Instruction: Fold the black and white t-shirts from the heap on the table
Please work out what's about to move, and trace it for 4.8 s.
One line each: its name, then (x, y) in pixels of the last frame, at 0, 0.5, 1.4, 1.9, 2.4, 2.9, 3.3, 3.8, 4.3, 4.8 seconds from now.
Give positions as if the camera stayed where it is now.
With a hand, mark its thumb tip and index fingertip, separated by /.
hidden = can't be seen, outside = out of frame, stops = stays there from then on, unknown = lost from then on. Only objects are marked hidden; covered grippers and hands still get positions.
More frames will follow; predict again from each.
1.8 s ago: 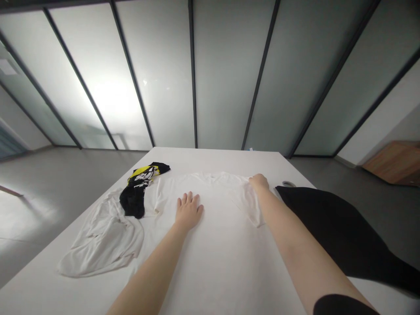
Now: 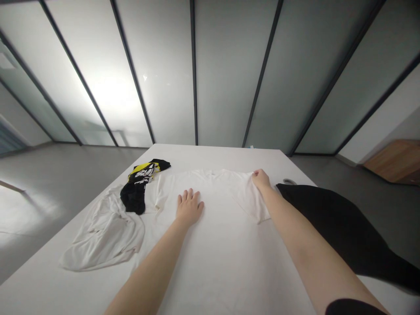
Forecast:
right hand: (253, 175)/(252, 174) (252, 174)/(253, 170) (244, 192)/(243, 185) (243, 197)/(245, 188) (241, 202)/(244, 192) (244, 193)/(246, 186) (249, 195)/(245, 189) (235, 213)/(238, 202) (233, 212)/(232, 200) (228, 219)/(228, 204)

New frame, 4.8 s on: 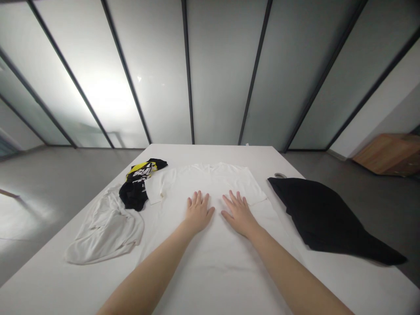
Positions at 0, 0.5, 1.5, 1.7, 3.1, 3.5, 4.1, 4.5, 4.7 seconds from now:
left hand: (213, 208)/(208, 195) (217, 212)/(211, 197) (217, 212)/(211, 197) (217, 212)/(211, 197) (217, 210)/(205, 196) (223, 222)/(217, 202) (171, 183)/(171, 177) (152, 194)/(149, 191) (149, 194)/(146, 189)
right hand: (223, 211)/(222, 198) (218, 220)/(219, 205) (230, 212)/(232, 202) (223, 217)/(225, 204) (222, 208)/(225, 195) (218, 210)/(224, 196) (225, 207)/(224, 197) (225, 207)/(224, 197) unknown

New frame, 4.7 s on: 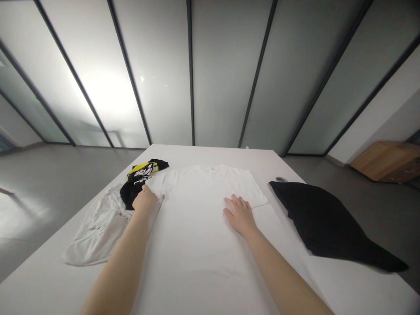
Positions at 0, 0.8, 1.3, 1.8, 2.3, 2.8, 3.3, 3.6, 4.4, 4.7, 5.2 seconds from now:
left hand: (151, 195)/(147, 190) (161, 187)/(160, 182) (194, 195)/(195, 186) (186, 197)/(183, 189) (189, 197)/(187, 189) (189, 209)/(187, 198) unknown

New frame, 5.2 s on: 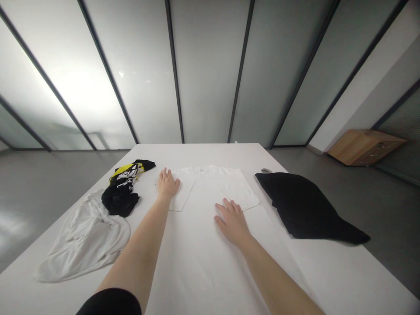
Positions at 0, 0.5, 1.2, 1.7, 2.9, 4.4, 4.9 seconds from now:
left hand: (176, 180)/(169, 171) (177, 180)/(170, 173) (174, 180)/(173, 179) (175, 181)/(175, 180) (178, 179)/(170, 175) (175, 177)/(176, 180) (178, 181)/(177, 185)

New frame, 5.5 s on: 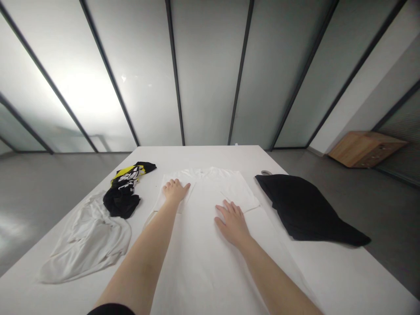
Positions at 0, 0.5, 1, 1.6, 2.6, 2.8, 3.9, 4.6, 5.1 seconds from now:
white t-shirt: (203, 227) (203, 227) (203, 228) (204, 230) (203, 230) (203, 231) (204, 225) (203, 211) (204, 212)
left hand: (189, 184)/(177, 183) (190, 187)/(185, 184) (193, 189)/(193, 186) (179, 210)/(170, 200) (178, 211)/(169, 201) (179, 211)/(168, 200) (190, 208)/(181, 196) (191, 193)/(182, 183) (179, 196)/(175, 192)
right hand: (218, 218)/(217, 207) (218, 218)/(217, 207) (218, 218)/(217, 207) (219, 217)/(217, 207) (239, 206)/(244, 201) (234, 206)/(236, 199) unknown

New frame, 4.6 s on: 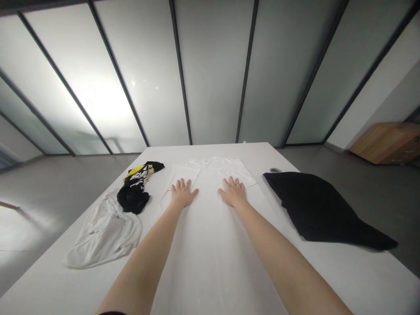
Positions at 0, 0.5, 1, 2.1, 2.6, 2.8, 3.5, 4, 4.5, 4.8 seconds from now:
left hand: (197, 190)/(188, 181) (186, 194)/(181, 190) (186, 218)/(176, 205) (182, 206)/(179, 197) (208, 260)/(206, 231) (225, 303)/(231, 263) (247, 305)/(239, 286) (256, 305)/(253, 298) (234, 217)/(234, 221) (242, 192)/(242, 194)
right hand: (219, 189)/(224, 179) (226, 191)/(229, 184) (228, 217)/(233, 203) (225, 206)/(229, 194) (256, 220)/(260, 210) (260, 219)/(264, 206) (255, 228)/(263, 233) (264, 219)/(269, 209) (270, 220)/(275, 229) (264, 215)/(267, 215)

